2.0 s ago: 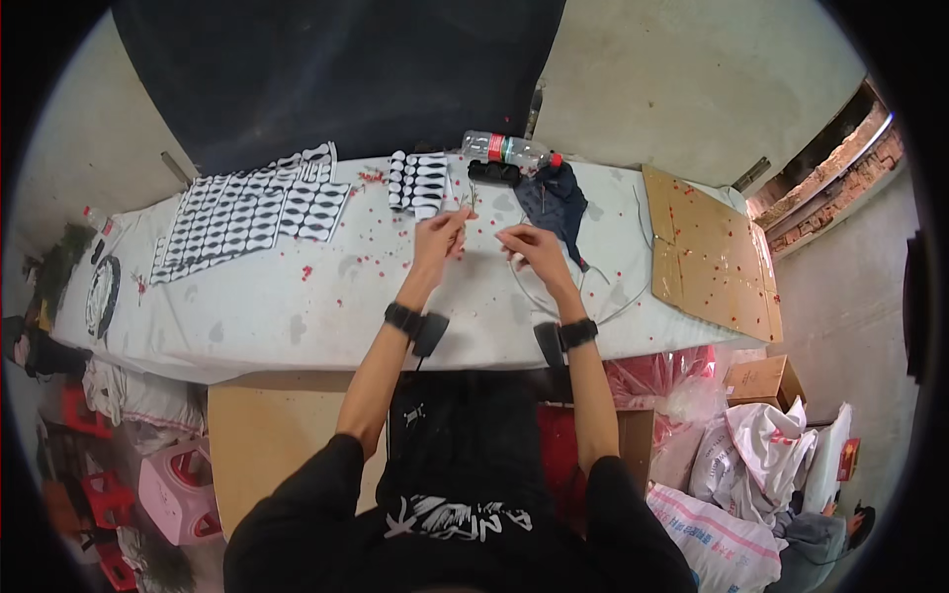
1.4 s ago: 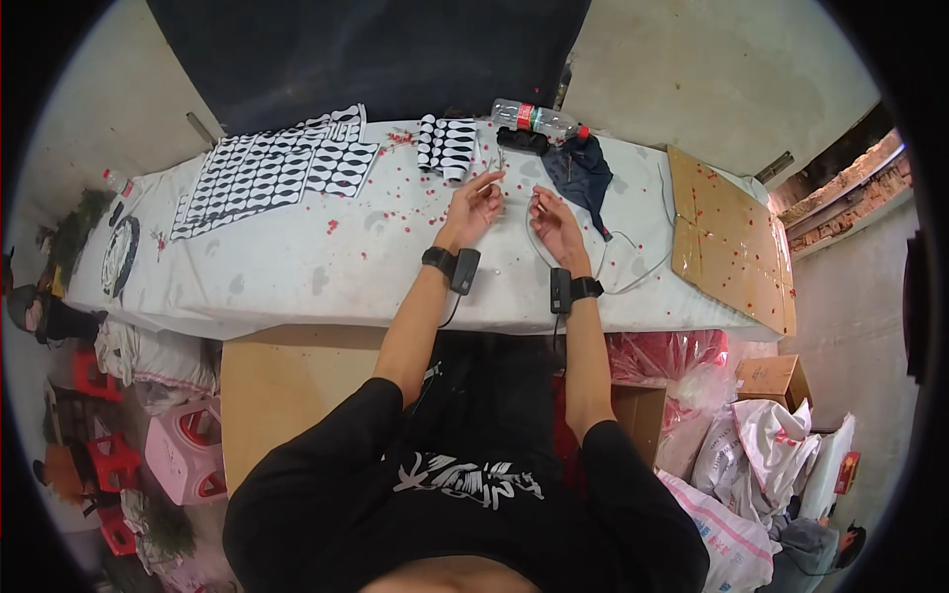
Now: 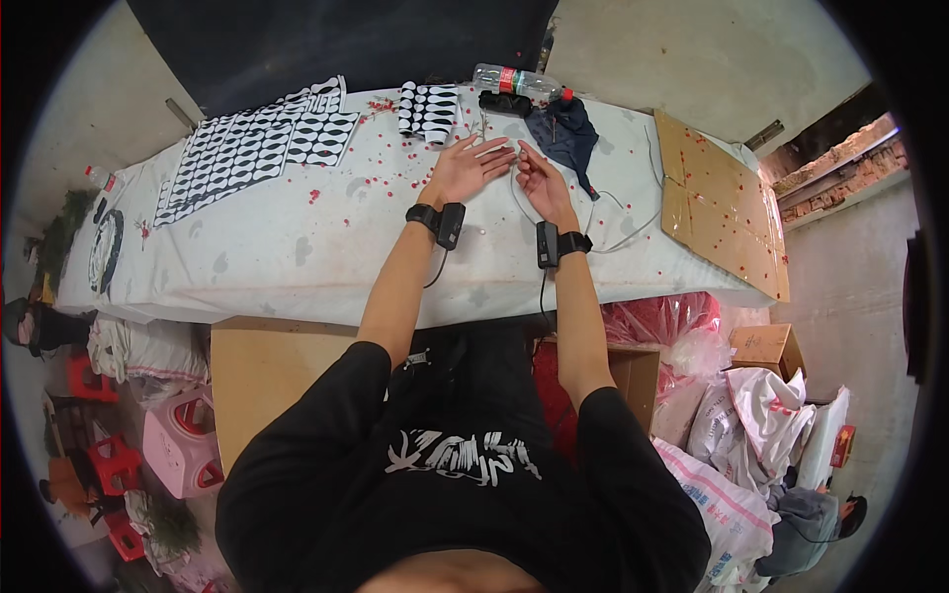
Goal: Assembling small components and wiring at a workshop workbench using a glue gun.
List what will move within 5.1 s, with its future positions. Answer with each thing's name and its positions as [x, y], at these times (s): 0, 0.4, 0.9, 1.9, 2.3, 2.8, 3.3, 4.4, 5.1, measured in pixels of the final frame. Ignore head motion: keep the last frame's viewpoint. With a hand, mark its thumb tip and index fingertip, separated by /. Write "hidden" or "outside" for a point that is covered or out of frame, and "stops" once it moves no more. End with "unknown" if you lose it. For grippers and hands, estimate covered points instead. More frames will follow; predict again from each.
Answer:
left hand: [472, 134]/[504, 141] [470, 137]/[500, 145] [481, 142]/[511, 153] [497, 162]/[513, 152] [500, 169]/[512, 151] [501, 172]/[513, 154] [502, 173]/[515, 154] [498, 165]/[511, 153] [492, 156]/[506, 160]
right hand: [531, 154]/[519, 142] [526, 157]/[513, 147] [529, 156]/[514, 146] [523, 159]/[506, 156] stops

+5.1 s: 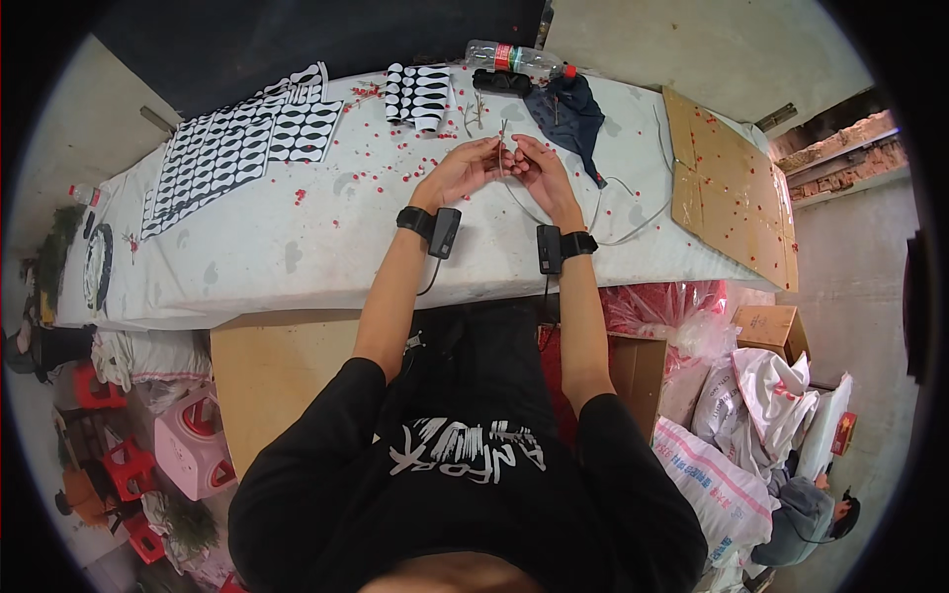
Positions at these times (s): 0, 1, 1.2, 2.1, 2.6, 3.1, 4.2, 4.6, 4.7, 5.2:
right hand: [525, 145]/[512, 137] [520, 147]/[514, 146] [518, 150]/[512, 153] [518, 148]/[510, 145] [518, 149]/[510, 142] [511, 152]/[505, 148] [519, 153]/[516, 155] [522, 153]/[518, 156] [523, 154]/[518, 155] [525, 146]/[519, 143]

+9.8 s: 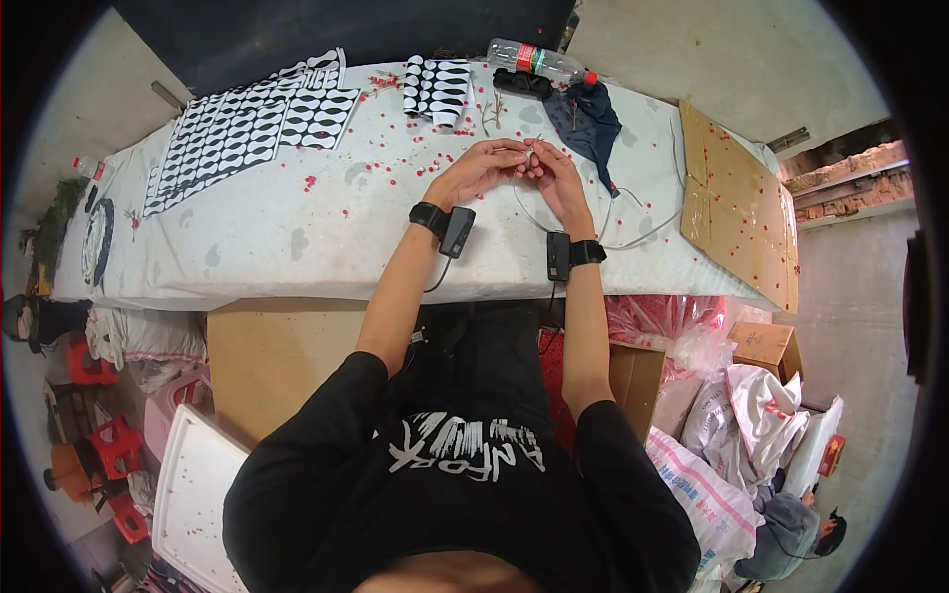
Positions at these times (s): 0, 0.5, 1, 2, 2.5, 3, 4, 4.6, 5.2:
long gray electrical cable: [529, 216] [525, 221] [520, 220] [520, 224] [514, 232] [514, 238] [134, 245] stops
white foam box lid: [200, 504] [200, 504] [200, 504] [200, 504] [200, 504] [201, 186] [338, 117] [701, 170] [730, 233]
left hand: [519, 153]/[529, 149] [522, 151]/[534, 151] [523, 150]/[536, 153] [508, 145]/[517, 143] [316, 260]/[333, 240] [270, 246]/[265, 227] [378, 230]/[398, 170] [419, 166]/[440, 165] [345, 129]/[356, 131]
right hand: [539, 149]/[528, 141] [539, 148]/[526, 140] [542, 147]/[529, 139] [548, 140]/[533, 129] [551, 140]/[537, 128] [545, 138]/[531, 129] [750, 269]/[725, 224] [719, 368]/[720, 337] [712, 285]/[711, 278]

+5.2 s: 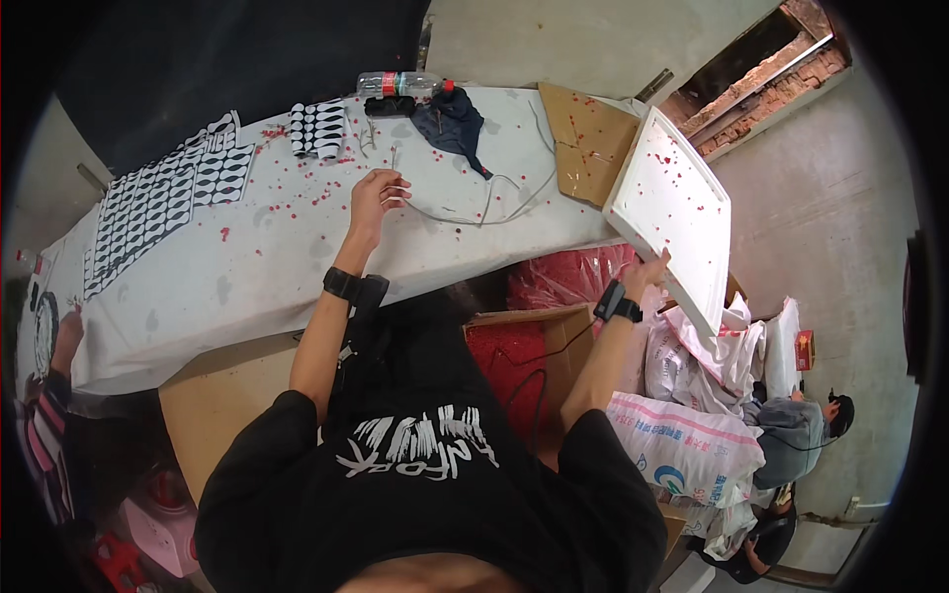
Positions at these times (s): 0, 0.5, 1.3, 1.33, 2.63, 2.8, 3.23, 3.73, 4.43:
long gray electrical cable: [452, 221] [452, 221] [367, 216] [367, 214] [368, 206] [380, 202] [382, 192] [394, 193] [399, 191]
white foam box lid: [675, 208] [635, 167] [604, 166] stops
left hand: [391, 173]/[399, 175] [370, 176]/[377, 178] [379, 157]/[387, 159] [378, 155]/[387, 157] [388, 141]/[402, 147] [387, 144]/[402, 149] [390, 146]/[411, 147] [406, 163]/[413, 153] [405, 164]/[412, 153]
right hand: [668, 246]/[663, 243] [593, 171]/[577, 168] [442, 133]/[429, 145] [441, 133]/[430, 146] [428, 142]/[426, 155] [425, 146]/[423, 156] [422, 150]/[416, 153] stops

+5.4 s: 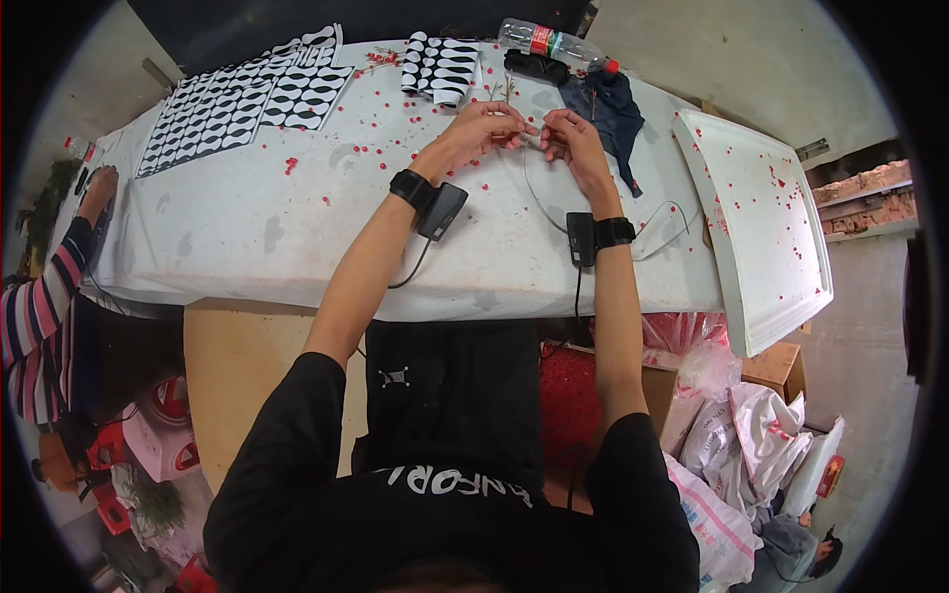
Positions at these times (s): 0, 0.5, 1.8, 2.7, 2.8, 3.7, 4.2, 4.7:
right hand: [551, 118]/[542, 116] [554, 121]/[544, 113] [554, 121]/[543, 112] [550, 119]/[539, 116] [547, 121]/[538, 118] [540, 130]/[535, 131] [539, 136]/[535, 136] [540, 137]/[537, 139]

